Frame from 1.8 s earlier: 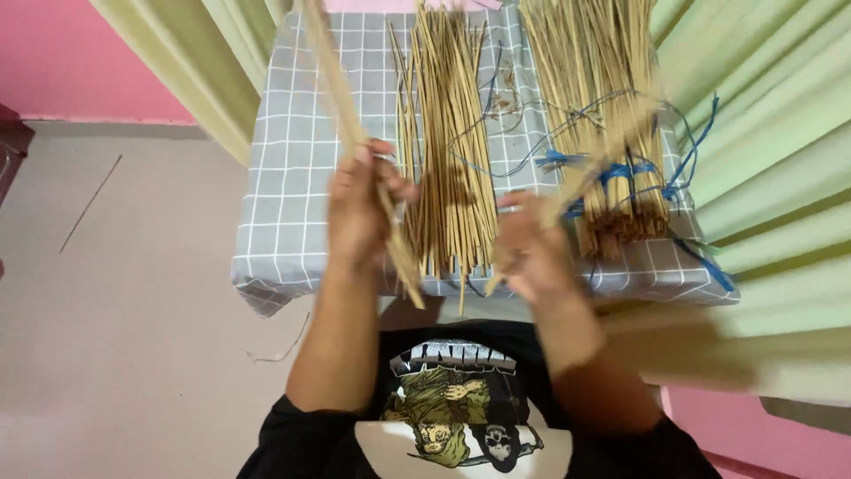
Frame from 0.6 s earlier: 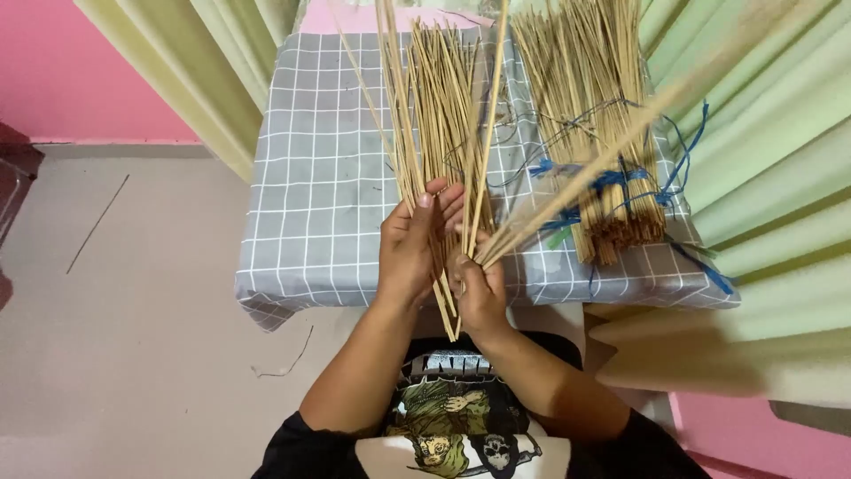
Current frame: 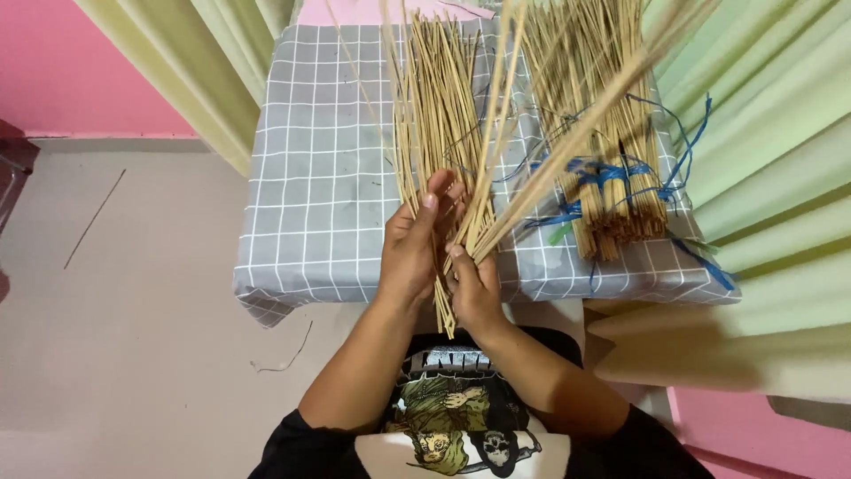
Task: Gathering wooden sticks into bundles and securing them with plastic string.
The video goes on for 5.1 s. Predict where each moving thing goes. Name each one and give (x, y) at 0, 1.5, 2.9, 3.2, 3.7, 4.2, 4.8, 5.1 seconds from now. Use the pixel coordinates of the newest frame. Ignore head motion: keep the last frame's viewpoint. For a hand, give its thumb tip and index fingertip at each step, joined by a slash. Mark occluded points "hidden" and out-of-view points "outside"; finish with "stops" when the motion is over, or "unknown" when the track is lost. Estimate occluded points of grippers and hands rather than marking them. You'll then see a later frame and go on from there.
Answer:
bundle of wooden sticks: (578, 140) (337, 135) (273, 224) (272, 197) (463, 165) (580, 125) (569, 131) (569, 133)
left hand: (435, 196)/(447, 174) (403, 202)/(417, 195) (381, 234)/(399, 275) (366, 222)/(388, 248) (477, 239)/(491, 265) (410, 211)/(384, 211) (406, 199)/(387, 201) (403, 204)/(392, 202)
right hand: (456, 245)/(444, 239) (408, 303)/(410, 276) (518, 263)/(468, 233) (487, 263)/(464, 234) (451, 321)/(428, 307) (544, 222)/(532, 250) (530, 228)/(521, 255) (529, 229)/(519, 256)

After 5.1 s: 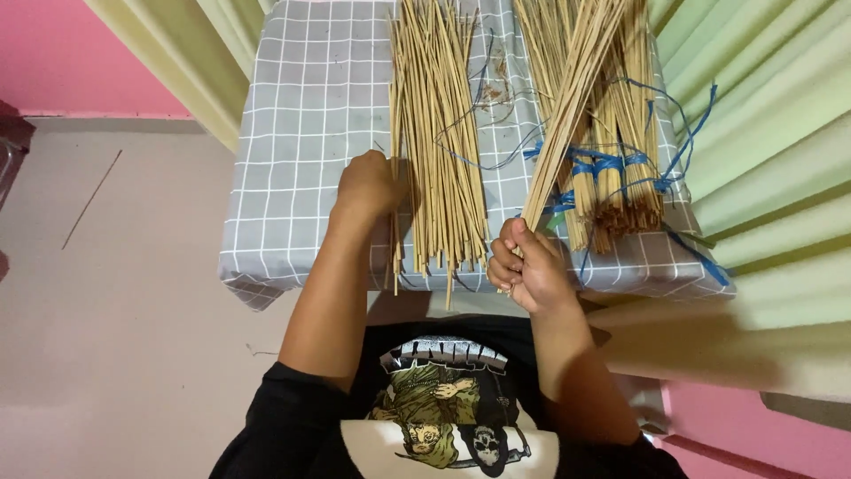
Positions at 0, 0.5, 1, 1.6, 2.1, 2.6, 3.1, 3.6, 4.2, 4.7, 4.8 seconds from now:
bundle of wooden sticks: (565, 120) (567, 122) (562, 126) (560, 138) (551, 139) (506, 139) (429, 147) (542, 146) (621, 128) (624, 135) (626, 134)
left hand: (394, 192)/(383, 189) (388, 182)/(375, 176) (335, 158)/(350, 166) (428, 195)/(450, 178) (429, 204)/(439, 181) (468, 245)/(460, 198) (458, 249)/(457, 239) (442, 251)/(454, 216) (417, 211)/(402, 206) (399, 202)/(384, 194) (388, 200)/(376, 193)
right hand: (521, 220)/(511, 247) (521, 220)/(511, 247) (516, 221)/(503, 246) (446, 244)/(442, 238) (447, 245)/(438, 232) (441, 269)/(426, 264) (415, 300)/(403, 311) (467, 274)/(467, 287) (535, 183)/(528, 215) stops

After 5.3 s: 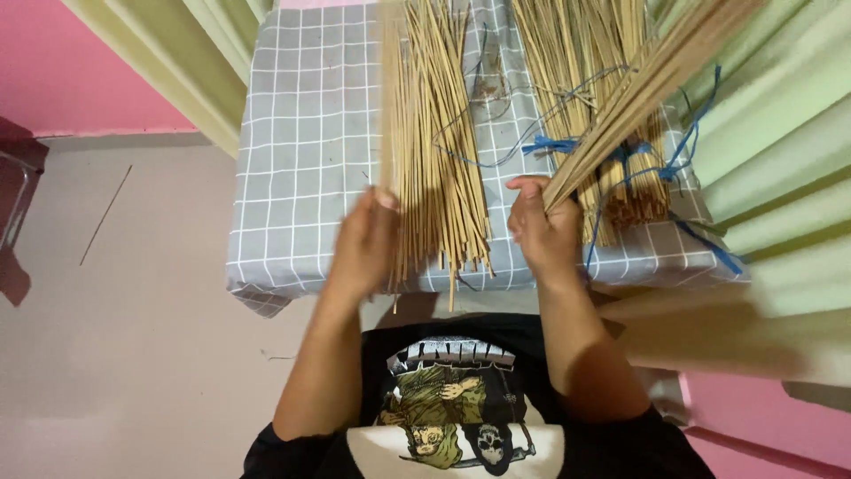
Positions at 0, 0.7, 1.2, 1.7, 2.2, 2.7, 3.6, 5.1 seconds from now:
bundle of wooden sticks: (625, 117) (578, 132) (601, 116) (640, 150) (594, 123) (628, 125) (649, 158) (230, 159)
left hand: (387, 197)/(404, 212) (456, 231)/(452, 259) (459, 232)/(455, 260) (443, 226)/(439, 258) (463, 240)/(461, 256) (467, 246)/(458, 268) (471, 260)/(473, 236) (338, 184)/(377, 213)
right hand: (533, 177)/(511, 194) (479, 210)/(475, 209) (495, 205)/(473, 219) (491, 206)/(480, 199) (495, 208)/(487, 223) (493, 210)/(486, 221) (519, 197)/(508, 209) (428, 279)/(426, 248)

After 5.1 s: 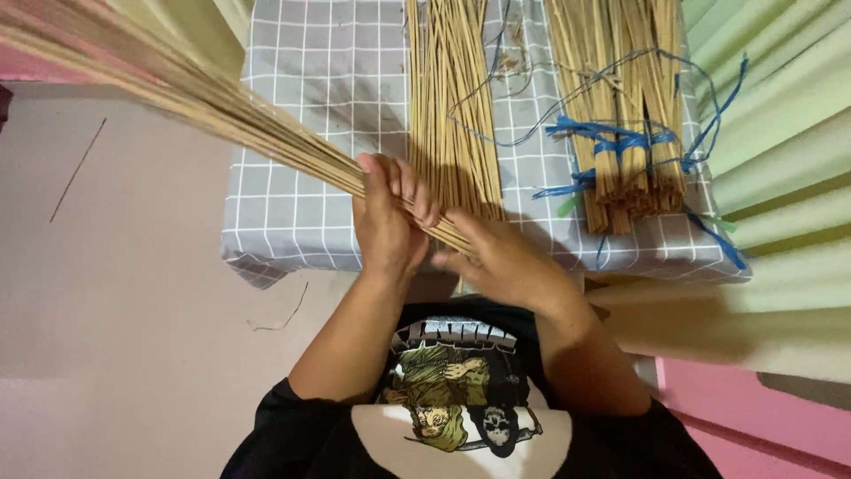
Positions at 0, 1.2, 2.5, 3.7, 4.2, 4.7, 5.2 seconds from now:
bundle of wooden sticks: (239, 122) (328, 117) (616, 91) (593, 86) (615, 110) (671, 122) (591, 104)
left hand: (358, 158)/(396, 192) (441, 210)/(432, 261) (394, 189)/(382, 184) (385, 171)/(395, 179) (459, 208)/(475, 226) (473, 214)/(484, 222) (479, 224)/(486, 234)
right hand: (442, 264)/(441, 233) (436, 319)/(427, 304) (531, 208)/(523, 236) (513, 200)/(488, 205) (513, 184)/(492, 188) (529, 187)/(507, 196) (483, 197)/(493, 172)

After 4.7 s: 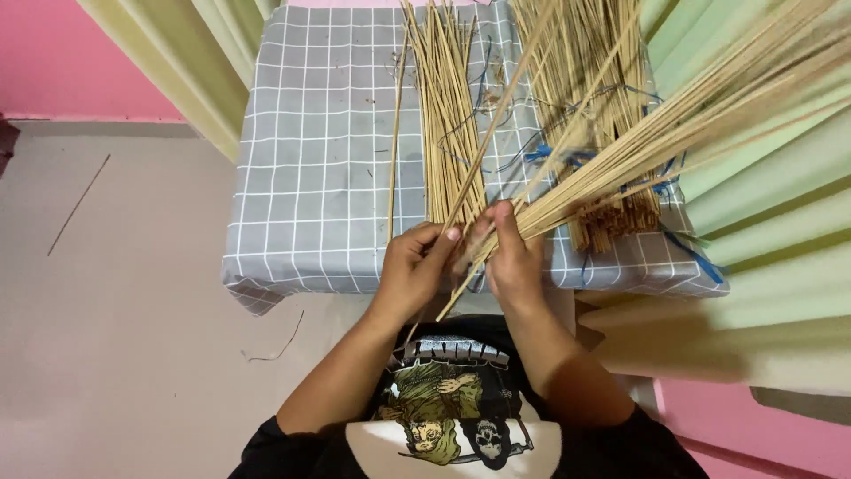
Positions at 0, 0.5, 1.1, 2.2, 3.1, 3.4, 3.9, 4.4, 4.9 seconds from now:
bundle of wooden sticks: (632, 146) (560, 132) (569, 147) (662, 154) (649, 85) (607, 82) (584, 87) (564, 98) (565, 95)
left hand: (458, 233)/(469, 240) (464, 242)/(471, 251) (471, 246)/(474, 265) (473, 289)/(465, 234) (480, 283)/(479, 214) (506, 308)/(482, 234) (510, 342)/(509, 276) (506, 314)/(461, 243) (484, 274)/(456, 204)
right hand: (509, 207)/(490, 217) (467, 217)/(477, 195) (489, 221)/(488, 218) (571, 205)/(558, 191) (537, 174)/(524, 189) (509, 195)/(500, 211) (505, 197)/(500, 220) (494, 216)/(493, 241) (500, 194)/(506, 217)

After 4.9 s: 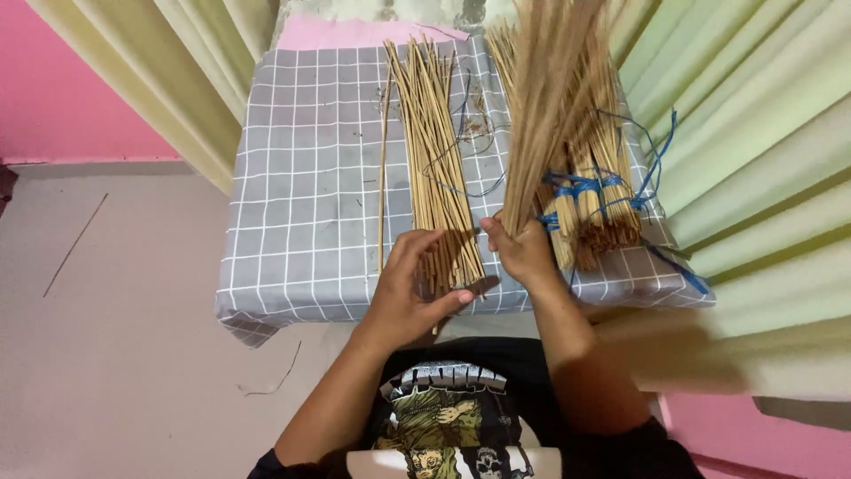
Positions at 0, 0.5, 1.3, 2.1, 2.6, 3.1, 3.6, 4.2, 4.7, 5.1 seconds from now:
bundle of wooden sticks: (539, 120) (224, 196) (243, 199) (267, 255) (266, 220) (254, 198) (286, 175) (281, 204) (244, 258) (253, 262)
left hand: (470, 295)/(440, 228) (344, 200)/(375, 229) (336, 218)/(378, 250) (332, 240)/(358, 279) (363, 236)/(387, 278) (395, 249)/(399, 291) (447, 312)/(416, 260) (433, 277)/(411, 288) (359, 243)/(351, 243) (364, 243)/(354, 238)
right hand: (484, 216)/(492, 237) (444, 279)/(444, 259) (426, 300)/(420, 272) (418, 304)/(434, 251) (419, 303)/(421, 279) (429, 327)/(447, 334) (436, 323)/(444, 337) (427, 309)/(438, 332) (477, 202)/(474, 201) (482, 195)/(471, 191)

